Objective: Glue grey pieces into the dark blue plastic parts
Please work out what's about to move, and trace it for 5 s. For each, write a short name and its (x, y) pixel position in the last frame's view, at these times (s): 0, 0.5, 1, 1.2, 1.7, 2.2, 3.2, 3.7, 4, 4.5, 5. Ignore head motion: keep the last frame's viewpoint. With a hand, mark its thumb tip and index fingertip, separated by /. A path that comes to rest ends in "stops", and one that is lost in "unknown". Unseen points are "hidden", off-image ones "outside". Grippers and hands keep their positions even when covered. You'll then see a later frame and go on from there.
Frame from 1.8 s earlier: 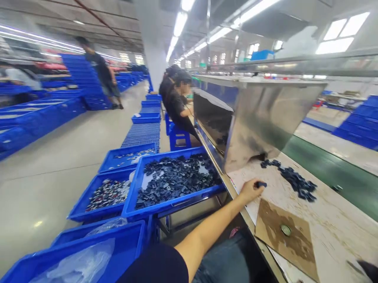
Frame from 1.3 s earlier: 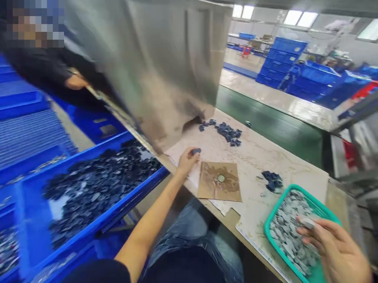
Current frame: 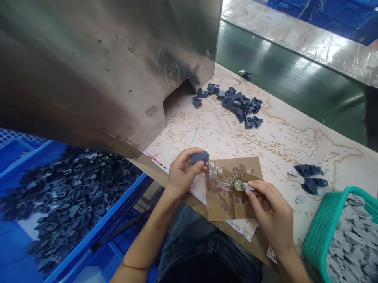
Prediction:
dark blue plastic part: (200, 158) (200, 155) (242, 193) (250, 198) (256, 212) (258, 216) hidden hidden (342, 105) stops
small grey plastic piece: (247, 187) (246, 189) (296, 215) (309, 219) (313, 231) (319, 230) hidden hidden (348, 111) stops
dark blue plastic part: hidden hidden hidden hidden hidden hidden hidden hidden (253, 128) (254, 126) (210, 152)
left hand: (204, 159)/(202, 151) (198, 154)/(201, 148) (244, 198)/(241, 178) (255, 204)/(247, 186) (266, 221)/(262, 212) (269, 223)/(269, 219) (264, 217)/(291, 180) (250, 131)/(255, 121) (253, 132)/(255, 127) (255, 130)/(261, 128) (213, 154)/(205, 146)
right hand: (248, 190)/(245, 186) (251, 194)/(244, 188) (280, 205)/(271, 200) (286, 207)/(276, 203) (282, 214)/(279, 215) (293, 217)/(281, 218) unknown

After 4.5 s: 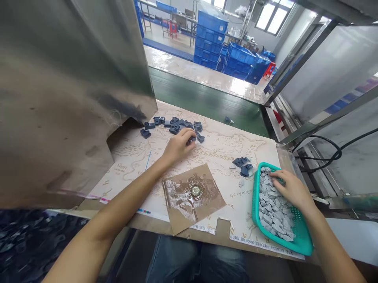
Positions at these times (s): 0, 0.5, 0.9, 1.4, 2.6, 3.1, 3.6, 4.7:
dark blue plastic part: (191, 139) (158, 168) (154, 172) (155, 172) (162, 183) (185, 192) (196, 193) (225, 175)
small grey plastic piece: hidden (264, 181) (217, 194) (208, 186) (191, 187) (205, 185) (208, 189) (237, 175)
left hand: (193, 142)/(196, 139) (159, 167)/(154, 164) (159, 174)/(148, 164) (160, 176)/(150, 165) (173, 185)/(174, 180) (193, 195)/(193, 191) (199, 199)/(198, 194) (215, 175)/(219, 158)
right hand: (274, 180)/(268, 180) (264, 182)/(260, 177) (217, 195)/(217, 192) (210, 187)/(211, 185) (193, 188)/(192, 192) (207, 180)/(205, 185) (208, 190)/(205, 190) (228, 175)/(229, 175)

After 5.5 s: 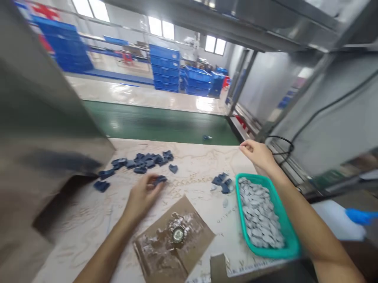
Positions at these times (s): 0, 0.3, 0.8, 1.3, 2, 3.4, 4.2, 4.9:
dark blue plastic part: (160, 179) (166, 188) (164, 184) (174, 198) (170, 202) (174, 211) (185, 153) (188, 139)
small grey plastic piece: hidden hidden (246, 186) (165, 232) (188, 202) (185, 205) (190, 151) (193, 140)
dark blue plastic part: (102, 186) (102, 186) (102, 186) (102, 186) (102, 186) (102, 186) (102, 186) (131, 170)
left hand: (163, 181)/(161, 177) (169, 191)/(168, 185) (167, 189)/(170, 182) (178, 202)/(181, 194) (174, 202)/(184, 199) (186, 217)/(188, 211) (148, 175)/(149, 164) (126, 178)/(130, 166)
right hand: (239, 150)/(238, 149) (248, 189)/(245, 186) (245, 189)/(246, 189) (176, 232)/(167, 232) (192, 201)/(194, 199) (196, 208)/(197, 208) (191, 148)/(195, 153) (172, 161)/(173, 155)

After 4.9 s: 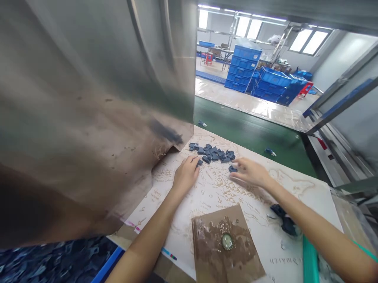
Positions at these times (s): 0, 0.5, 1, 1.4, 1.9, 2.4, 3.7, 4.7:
dark blue plastic part: (233, 168) (235, 204) (233, 205) (232, 203) (227, 195) (223, 195) (240, 234) (233, 230)
small grey plastic piece: hidden hidden hidden hidden (234, 244) (223, 242) (261, 235) (247, 234)
dark blue plastic part: (200, 162) (199, 173) stops
left hand: (196, 168)/(201, 159) (247, 210)/(244, 204) (240, 209)/(237, 206) (236, 206)/(236, 207) (229, 196)/(228, 201) (229, 194)/(226, 201) (242, 237)/(248, 245) (240, 239)/(238, 238)
right hand: (236, 170)/(238, 164) (244, 236)/(243, 211) (320, 244)/(314, 243) (320, 247)/(320, 246) (232, 245)/(232, 238) (228, 244)/(224, 238) (261, 233)/(265, 235) (243, 232)/(244, 232)

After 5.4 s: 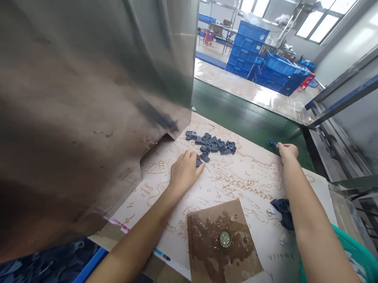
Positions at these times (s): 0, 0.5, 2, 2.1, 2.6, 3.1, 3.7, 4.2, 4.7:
dark blue plastic part: (226, 176) (219, 132) stops
small grey plastic piece: (235, 178) (224, 135) stops
dark blue plastic part: (198, 162) (211, 171) (220, 179) (221, 179) (225, 182) (229, 188) (234, 199) (245, 223) (244, 225)
small grey plastic piece: hidden hidden (287, 267) (273, 266) (250, 263) (228, 247) (262, 234) (280, 236) (275, 239)
left hand: (202, 163)/(198, 160) (212, 169)/(216, 166) (224, 182)/(227, 178) (224, 183)/(228, 179) (229, 187)/(232, 176) (233, 194)/(236, 189) (239, 206)/(245, 201) (252, 233)/(255, 226) (251, 235)/(256, 230)

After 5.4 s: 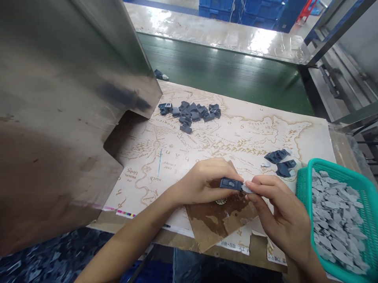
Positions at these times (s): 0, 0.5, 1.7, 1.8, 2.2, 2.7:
dark blue plastic part: (232, 185) (230, 178) (272, 93) stops
small grey plastic piece: (247, 189) (247, 193) (306, 85) stops
dark blue plastic part: (186, 129) (186, 129) (205, 135) (208, 137) (203, 141) (205, 144)
left hand: (239, 191)/(245, 188) (236, 188)/(243, 173) (211, 139)/(207, 132) (212, 140)/(206, 131) (203, 133)/(201, 136) (214, 143)/(207, 135)
right hand: (250, 192)/(242, 188) (241, 190)/(239, 191) (336, 187)/(326, 184) (329, 185)/(315, 179) (318, 180)/(317, 183) (334, 195)/(331, 196)

